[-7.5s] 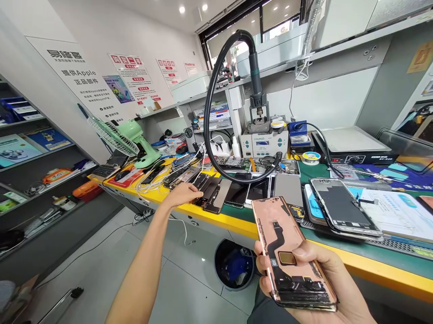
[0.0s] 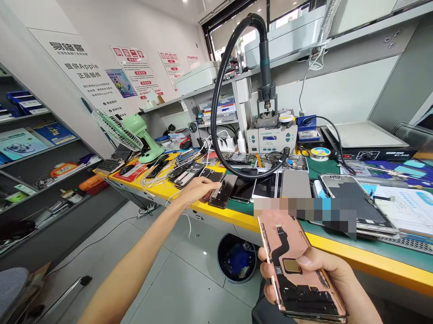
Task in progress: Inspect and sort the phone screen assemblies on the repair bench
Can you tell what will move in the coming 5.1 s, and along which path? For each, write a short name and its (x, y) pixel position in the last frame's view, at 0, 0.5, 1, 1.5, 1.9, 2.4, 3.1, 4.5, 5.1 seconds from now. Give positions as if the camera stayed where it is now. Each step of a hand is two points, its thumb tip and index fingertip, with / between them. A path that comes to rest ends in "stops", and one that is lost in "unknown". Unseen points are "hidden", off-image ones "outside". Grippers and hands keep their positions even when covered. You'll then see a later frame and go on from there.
stack of copper-backed phone screens: (298, 264) (301, 263) (303, 265) (305, 266) (303, 265) (255, 229) (230, 209) (230, 216) (258, 246)
left hand: (222, 184)/(216, 188) (229, 191)/(217, 187) (232, 191)/(221, 195) (232, 191)/(227, 195) (208, 190)/(211, 182) (202, 199)/(210, 188) (205, 197)/(213, 183) unknown

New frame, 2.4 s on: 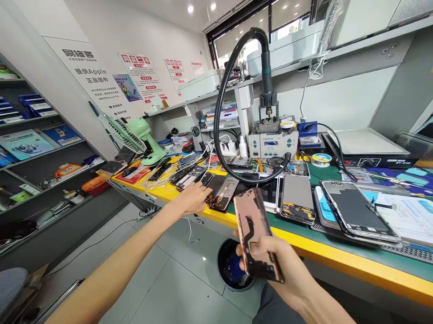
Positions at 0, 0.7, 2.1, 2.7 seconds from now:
stack of copper-backed phone screens: (256, 234) (231, 213) (231, 221) (258, 252)
right hand: (255, 247)/(240, 239) (225, 223)/(224, 206) (226, 234)/(221, 214) (256, 270)/(235, 257)

